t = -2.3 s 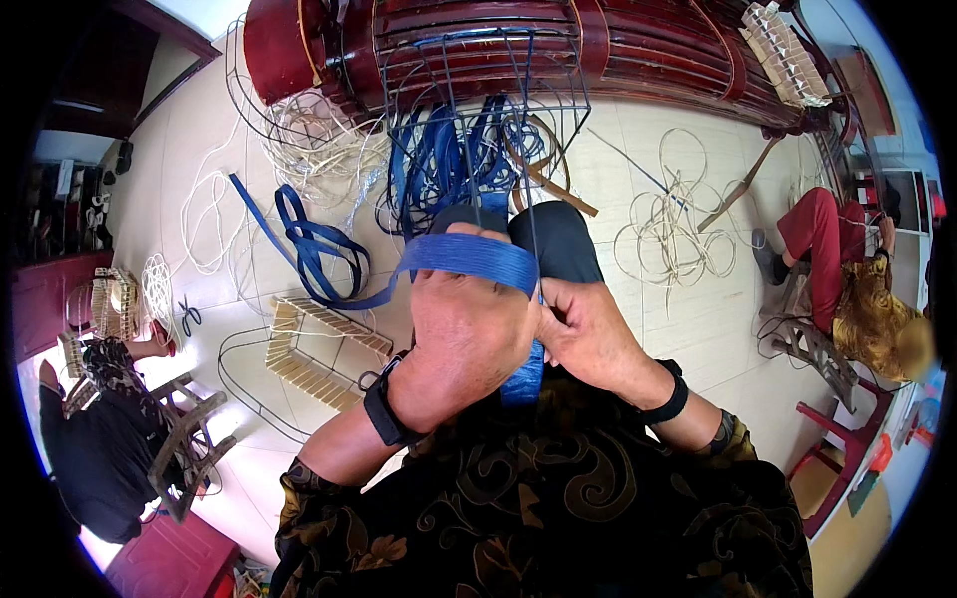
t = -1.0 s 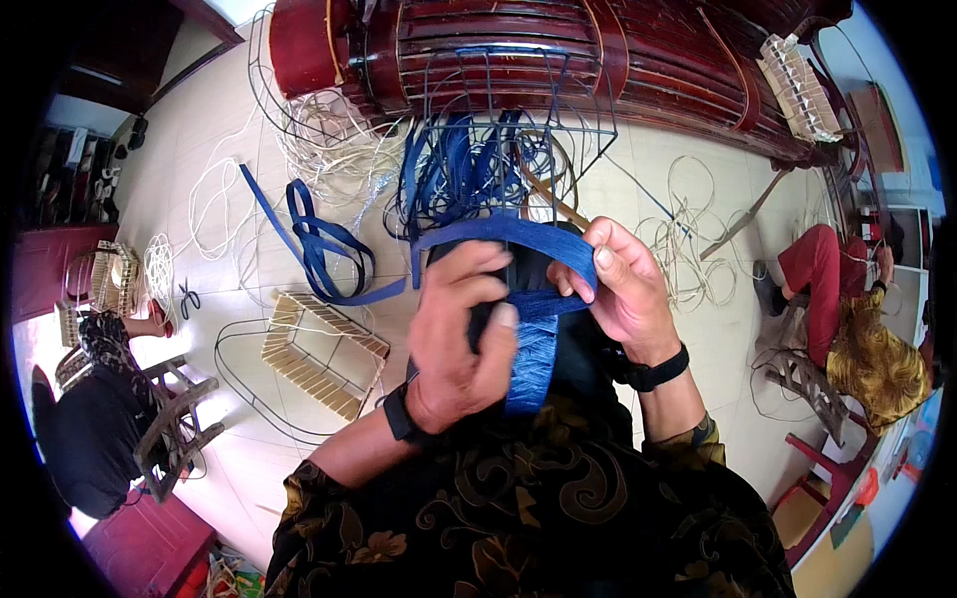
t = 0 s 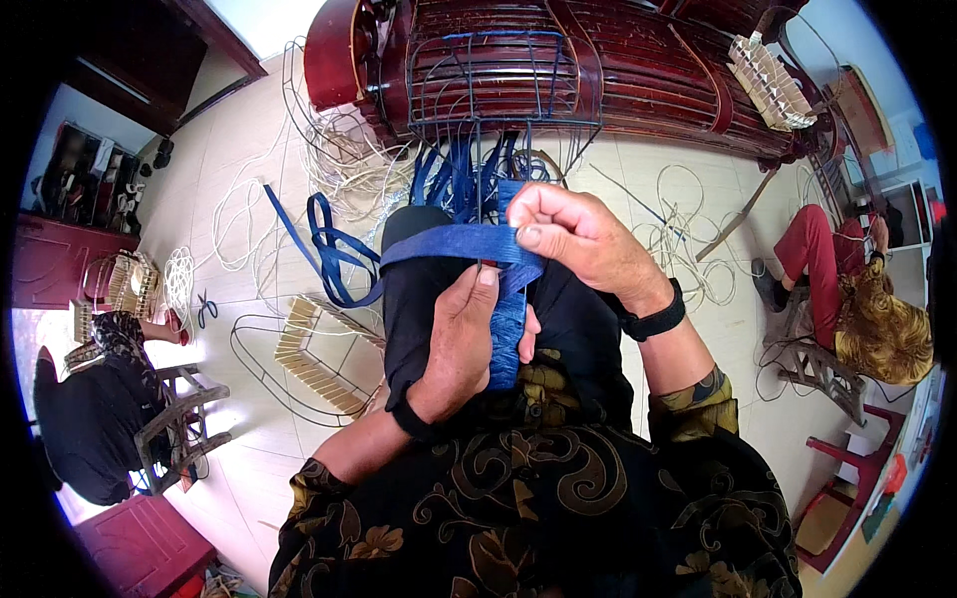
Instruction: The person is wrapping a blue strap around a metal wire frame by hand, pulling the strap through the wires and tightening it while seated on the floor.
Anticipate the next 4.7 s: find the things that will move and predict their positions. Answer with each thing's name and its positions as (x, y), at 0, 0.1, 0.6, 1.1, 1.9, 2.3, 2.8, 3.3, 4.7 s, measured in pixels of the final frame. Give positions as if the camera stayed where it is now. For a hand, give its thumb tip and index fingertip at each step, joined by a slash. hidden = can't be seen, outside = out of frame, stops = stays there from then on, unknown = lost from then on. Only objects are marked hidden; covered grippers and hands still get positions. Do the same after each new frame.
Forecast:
black wire basket frame with handle: (504, 149) (505, 153) (531, 180) (534, 184) (530, 191) (515, 188) (479, 196) (510, 196) (516, 174)
long blue strap: (456, 241) (456, 260) (481, 269) (487, 244) (470, 229) (471, 231) (604, 229) (637, 296) (537, 247)
left hand: (487, 266)/(522, 275) (487, 273)/(519, 280) (514, 291)/(538, 295) (525, 295)/(544, 285) (527, 295)/(536, 281) (508, 302)/(526, 291) (468, 299)/(495, 289) (496, 299)/(522, 298) (492, 308)/(509, 296)
right hand: (519, 236)/(519, 236) (514, 283)/(513, 255) (552, 256)/(547, 244) (559, 236)/(552, 219) (590, 244)/(584, 227) (544, 250)/(525, 244) (795, 266)/(762, 218) (839, 332)/(850, 328) (567, 264)/(572, 255)

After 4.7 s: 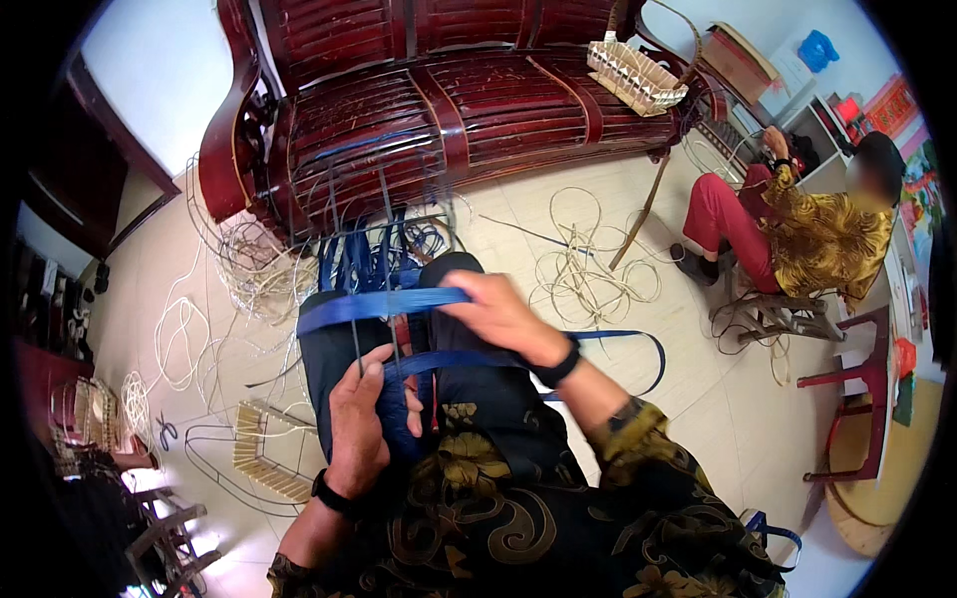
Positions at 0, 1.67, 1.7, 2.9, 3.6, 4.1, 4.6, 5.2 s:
black wire basket frame with handle: (366, 239) (370, 245) (371, 244) (429, 248) (386, 237) (443, 240) (438, 236) (438, 230)
long blue strap: (411, 300) (435, 361) (427, 365) (446, 374) (431, 328) (464, 344) (464, 342) (458, 323)
left hand: (375, 364)/(393, 351) (375, 363)/(398, 351) (376, 365)/(399, 352) (395, 359)/(436, 357) (390, 328)/(426, 322) (424, 319)/(470, 335) (422, 317)/(463, 330) (437, 327)/(460, 320)
right hand: (443, 308)/(448, 299) (481, 333)/(472, 326) (443, 350)/(434, 343) (450, 371)/(465, 369) (427, 327)/(436, 331) (469, 337)/(483, 349) (461, 332)/(480, 349) (446, 310)/(449, 325)

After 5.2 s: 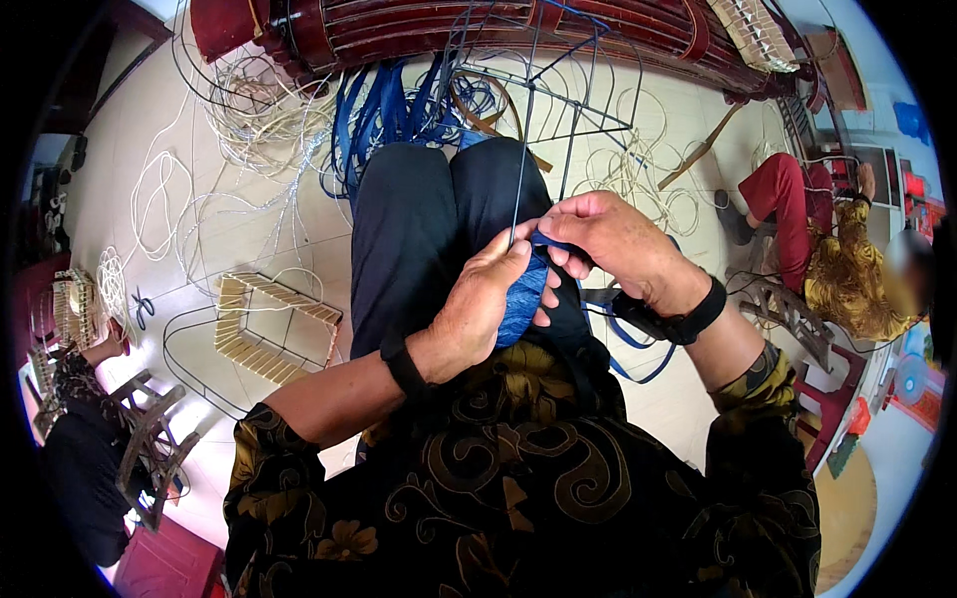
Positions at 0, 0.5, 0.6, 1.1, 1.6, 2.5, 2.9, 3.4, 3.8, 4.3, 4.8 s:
black wire basket frame with handle: (550, 112) (566, 105) (570, 106) (559, 100) (550, 97) (538, 105) (494, 110) (494, 107) (468, 109) (429, 103) (431, 102)
long blue strap: (550, 244) (558, 229) (575, 204) (568, 197) (567, 192) (539, 196) (536, 188) (531, 206) (489, 238) (406, 280) (318, 193)
left hand: (522, 242)/(546, 234) (517, 230)/(542, 221) (523, 230)/(543, 220) (536, 219)/(535, 194) (521, 211)/(532, 192) (495, 207)/(504, 202) (473, 216)/(503, 197) (482, 201)/(501, 214) (432, 246)/(430, 260) (314, 304)/(354, 318) (168, 285)/(191, 294)
right hand: (541, 224)/(540, 245) (556, 200)/(555, 209) (555, 189)/(552, 190) (545, 170)/(533, 164) (529, 147)/(530, 175) (502, 231)/(505, 216) (534, 221)/(494, 232) (549, 238)/(505, 255) (542, 242)/(507, 268) (513, 249)/(482, 278) (518, 250)/(490, 282)

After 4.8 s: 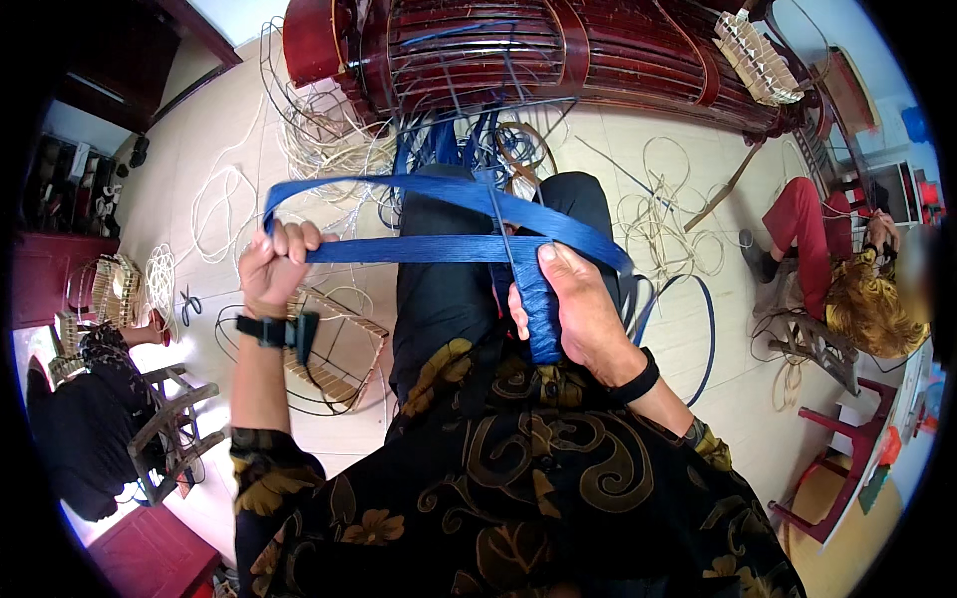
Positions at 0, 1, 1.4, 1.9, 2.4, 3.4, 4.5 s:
long blue strap: (404, 185) (340, 232) (511, 201) (346, 235) (520, 185) (492, 232) (450, 236)
left hand: (261, 241)/(280, 252) (159, 298)/(165, 297) (477, 221)/(486, 186) (130, 288)/(112, 281) (460, 202)/(471, 148) (493, 224)/(495, 217) (479, 233)/(494, 248)
right hand: (548, 243)/(527, 269) (544, 239)/(522, 262) (535, 246)/(515, 267) (546, 241)/(524, 264) (559, 243)/(534, 263) (555, 244)/(528, 271) (516, 284)/(505, 283)

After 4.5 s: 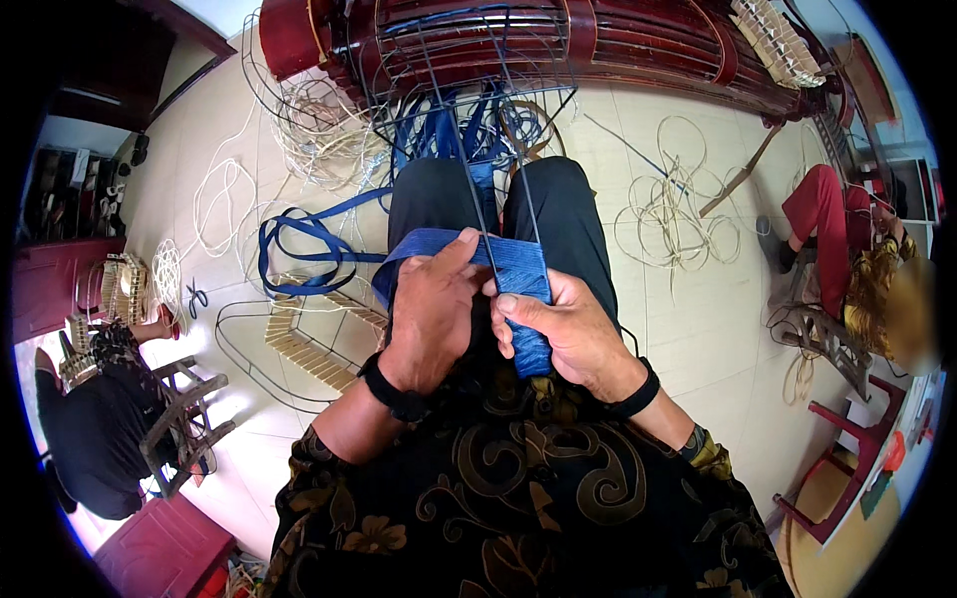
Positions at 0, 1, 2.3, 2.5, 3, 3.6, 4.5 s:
black wire basket frame with handle: (481, 120) (474, 117) (476, 122) (476, 115) (483, 123) (460, 111) (458, 107)
long blue strap: (431, 242) (406, 246) (413, 241) (410, 235) (414, 241) (397, 235) (388, 225)
left hand: (465, 236)/(481, 252) (447, 233)/(464, 256) (462, 226)/(469, 245) (462, 217)/(467, 238) (470, 228)/(473, 253) (446, 219)/(453, 217) (431, 209)/(431, 245)
right hand: (503, 296)/(492, 293) (512, 224)/(518, 255) (513, 240)/(512, 271) (510, 258)/(522, 285) (517, 279)/(531, 306) (499, 220)/(512, 268) (468, 260)/(461, 267)

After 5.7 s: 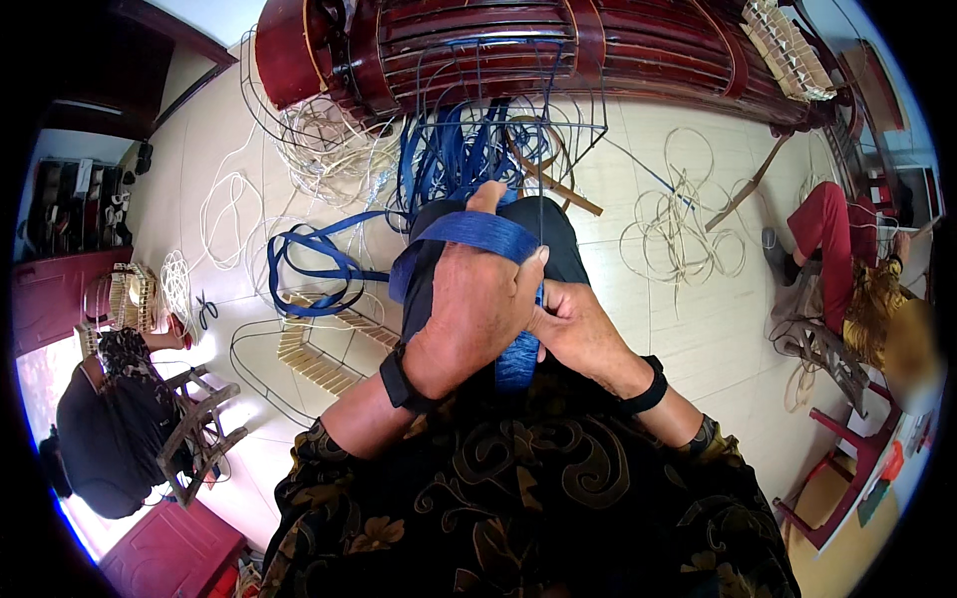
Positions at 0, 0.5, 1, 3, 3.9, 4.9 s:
black wire basket frame with handle: (508, 149) (515, 150) (517, 154) (557, 201) (544, 185) (524, 193)
long blue strap: (471, 229) (484, 219) (481, 182) (458, 217) (522, 258) (557, 229)
left hand: (537, 250)/(523, 225) (550, 253)/(531, 264) (518, 263)/(498, 230) (525, 302)/(547, 310) (507, 302)/(536, 287) (495, 305)/(524, 302)
right hand: (508, 306)/(512, 322) (569, 235)/(571, 214) (594, 221)/(585, 215) (581, 250)/(535, 234) (632, 244)/(578, 233) (660, 251)/(658, 211)

